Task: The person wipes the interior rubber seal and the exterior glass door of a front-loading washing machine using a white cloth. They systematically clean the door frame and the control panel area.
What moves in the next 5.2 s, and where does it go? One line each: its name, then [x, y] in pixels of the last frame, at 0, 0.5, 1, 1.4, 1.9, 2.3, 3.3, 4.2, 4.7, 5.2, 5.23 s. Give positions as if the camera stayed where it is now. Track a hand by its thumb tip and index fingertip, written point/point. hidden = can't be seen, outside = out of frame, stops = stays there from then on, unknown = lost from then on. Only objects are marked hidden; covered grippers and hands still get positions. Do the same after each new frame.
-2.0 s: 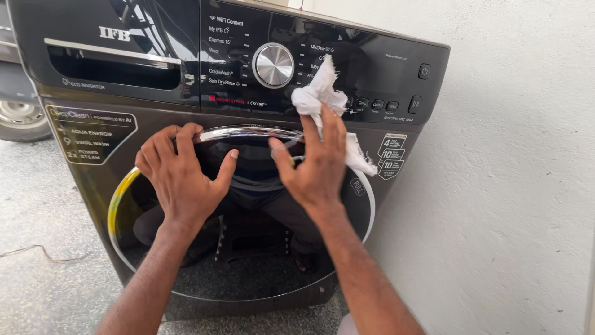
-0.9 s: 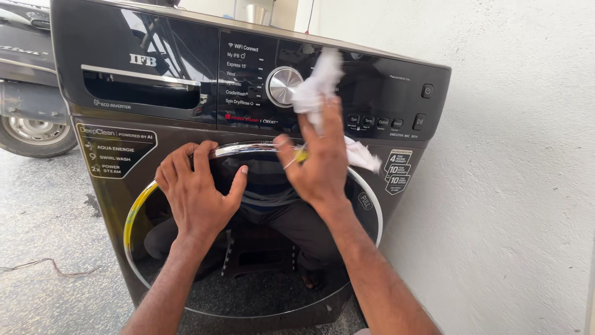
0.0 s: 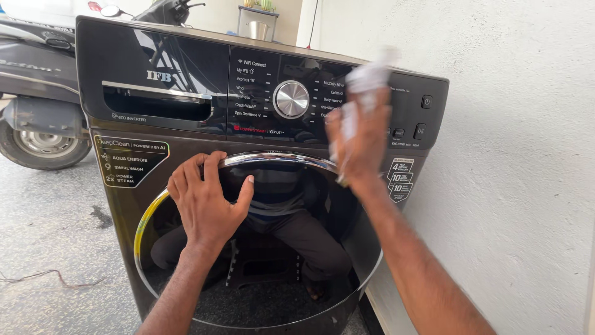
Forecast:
white cloth: [366, 86] [424, 126] [391, 103] [412, 73] [315, 66] [327, 69] [283, 69] [249, 57] [241, 57] [114, 48] [115, 49]
left hand: [246, 178]/[219, 156] [246, 180]/[220, 156] [246, 180]/[219, 158] [245, 180]/[219, 156] [283, 158]/[252, 120] [321, 131]/[337, 87] [283, 101]/[275, 65] [244, 88]/[249, 62] [246, 81]/[243, 53] [134, 71]/[114, 40] [143, 70]/[121, 39]
right hand: [336, 114]/[354, 97] [400, 130]/[418, 113] [367, 117]/[382, 95] [384, 69]/[404, 67] [283, 98]/[309, 56] [331, 97]/[368, 68] [305, 162]/[324, 136] [305, 166]/[322, 141] stops

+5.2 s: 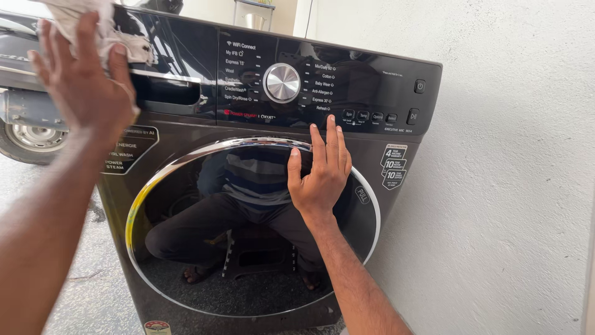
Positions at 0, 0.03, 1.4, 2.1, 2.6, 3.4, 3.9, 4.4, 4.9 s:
white cloth: [98, 28] [98, 29] [183, 84] [231, 110] [312, 128] [356, 155] [343, 142] [322, 121] [369, 172]
left hand: [119, 52]/[97, 20] [128, 51]/[105, 20] [200, 121]/[180, 97] [209, 134]/[191, 108] [223, 152]/[202, 143] [234, 157]/[202, 148] stops
right hand: [296, 153]/[312, 129] [296, 153]/[312, 129] [296, 158]/[311, 135] [220, 160]/[211, 116] [310, 135]/[322, 127] [354, 156]/[353, 153] [333, 149]/[338, 139] [298, 137]/[304, 130] [370, 176]/[374, 172]

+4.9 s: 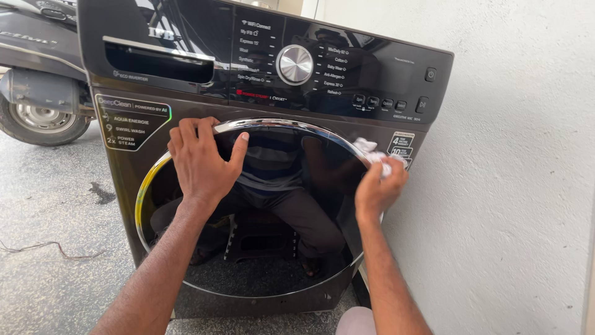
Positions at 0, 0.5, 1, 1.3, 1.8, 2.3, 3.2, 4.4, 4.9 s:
white cloth: [377, 156] [381, 171] [383, 139] [391, 213] [397, 182] [381, 134] [308, 121] [134, 138] [179, 78]
left hand: [243, 137]/[213, 125] [243, 137]/[213, 126] [244, 138]/[215, 127] [244, 138]/[214, 126] [244, 137]/[213, 124] [243, 138]/[213, 125] [297, 132]/[292, 102] [146, 167]/[120, 154] [181, 107]/[160, 91]
right hand: [377, 161]/[381, 157] [383, 171]/[384, 168] [371, 142]/[373, 132] [390, 217]/[393, 216] [394, 182]/[410, 174] [393, 139]/[405, 125] [298, 147]/[323, 126] [300, 152]/[323, 131] [300, 153]/[322, 132]

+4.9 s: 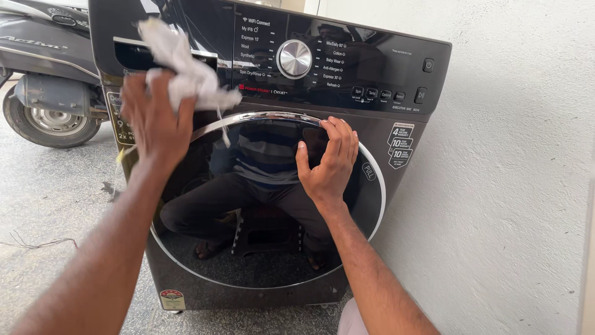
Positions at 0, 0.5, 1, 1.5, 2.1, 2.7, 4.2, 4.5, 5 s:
white cloth: [186, 73] [124, 135] [125, 154] [234, 101] [257, 167] [258, 177] [332, 189] [267, 186] [247, 162]
left hand: [188, 101]/[168, 86] [123, 130]/[96, 133] [133, 155]/[103, 155] [248, 115]/[226, 99] [256, 139]/[243, 113] [219, 157]/[176, 133] [208, 170]/[178, 137] stops
right hand: [302, 144]/[323, 122] [301, 143]/[322, 121] [301, 143]/[322, 121] [300, 147]/[324, 122] [243, 184]/[249, 156] [249, 207]/[262, 178] [339, 192]/[356, 182] [277, 193]/[279, 176] [261, 172]/[260, 150]

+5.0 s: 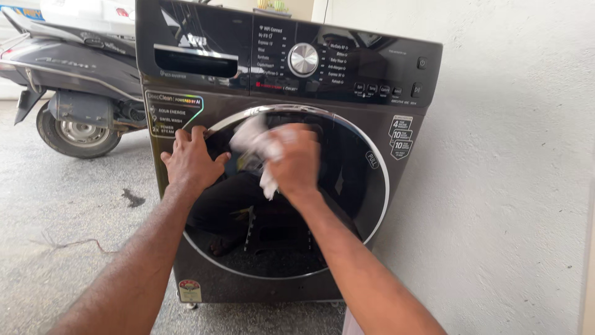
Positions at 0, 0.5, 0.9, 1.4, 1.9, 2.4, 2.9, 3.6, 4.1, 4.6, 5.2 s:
white cloth: [263, 149] [325, 124] [310, 150] [311, 174] [358, 192] [362, 210] [368, 195] [332, 236] [322, 192] [306, 183] [259, 146]
left hand: [226, 160]/[201, 130] [224, 161]/[201, 132] [227, 160]/[201, 131] [229, 161]/[201, 131] [228, 163]/[200, 132] [228, 163]/[201, 132] [226, 162]/[199, 130] [224, 164]/[198, 130] [247, 159]/[203, 132] [304, 189]/[291, 182] [246, 158]/[247, 135]
right hand: [275, 158]/[274, 138] [325, 135]/[343, 123] [314, 157]/[322, 139] [320, 184]/[317, 164] [359, 188]/[376, 190] [355, 214]/[369, 208] [360, 204]/[371, 200] [328, 227]/[333, 231] [304, 211]/[327, 190] [283, 219]/[300, 184] [288, 248]/[312, 221]

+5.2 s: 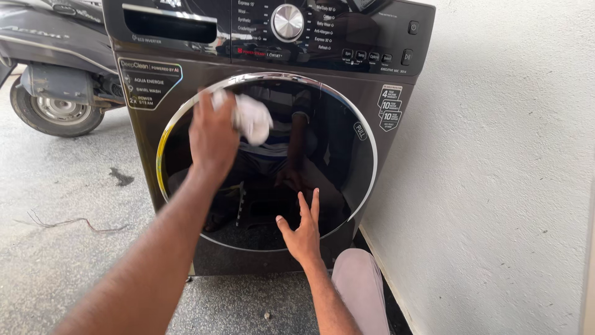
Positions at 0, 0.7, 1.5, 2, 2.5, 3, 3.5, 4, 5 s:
white cloth: [244, 114] [216, 70] [255, 107] [273, 181] [323, 210] [299, 193] [287, 234] [315, 139] [270, 140]
left hand: [231, 127]/[230, 102] [203, 82]/[194, 67] [242, 123]/[239, 108] [278, 194]/[264, 165] [244, 181]/[221, 173] [218, 190]/[206, 193] [226, 186]/[216, 187] [222, 170]/[231, 170] [239, 161]/[232, 160]
right hand: [277, 217]/[300, 191] [276, 219]/[297, 195] [277, 214]/[293, 195] [279, 189]/[277, 178] [298, 210]/[314, 211] [306, 181]/[299, 181] [280, 219]/[282, 218] [307, 138]/[321, 131] [271, 172]/[266, 150]

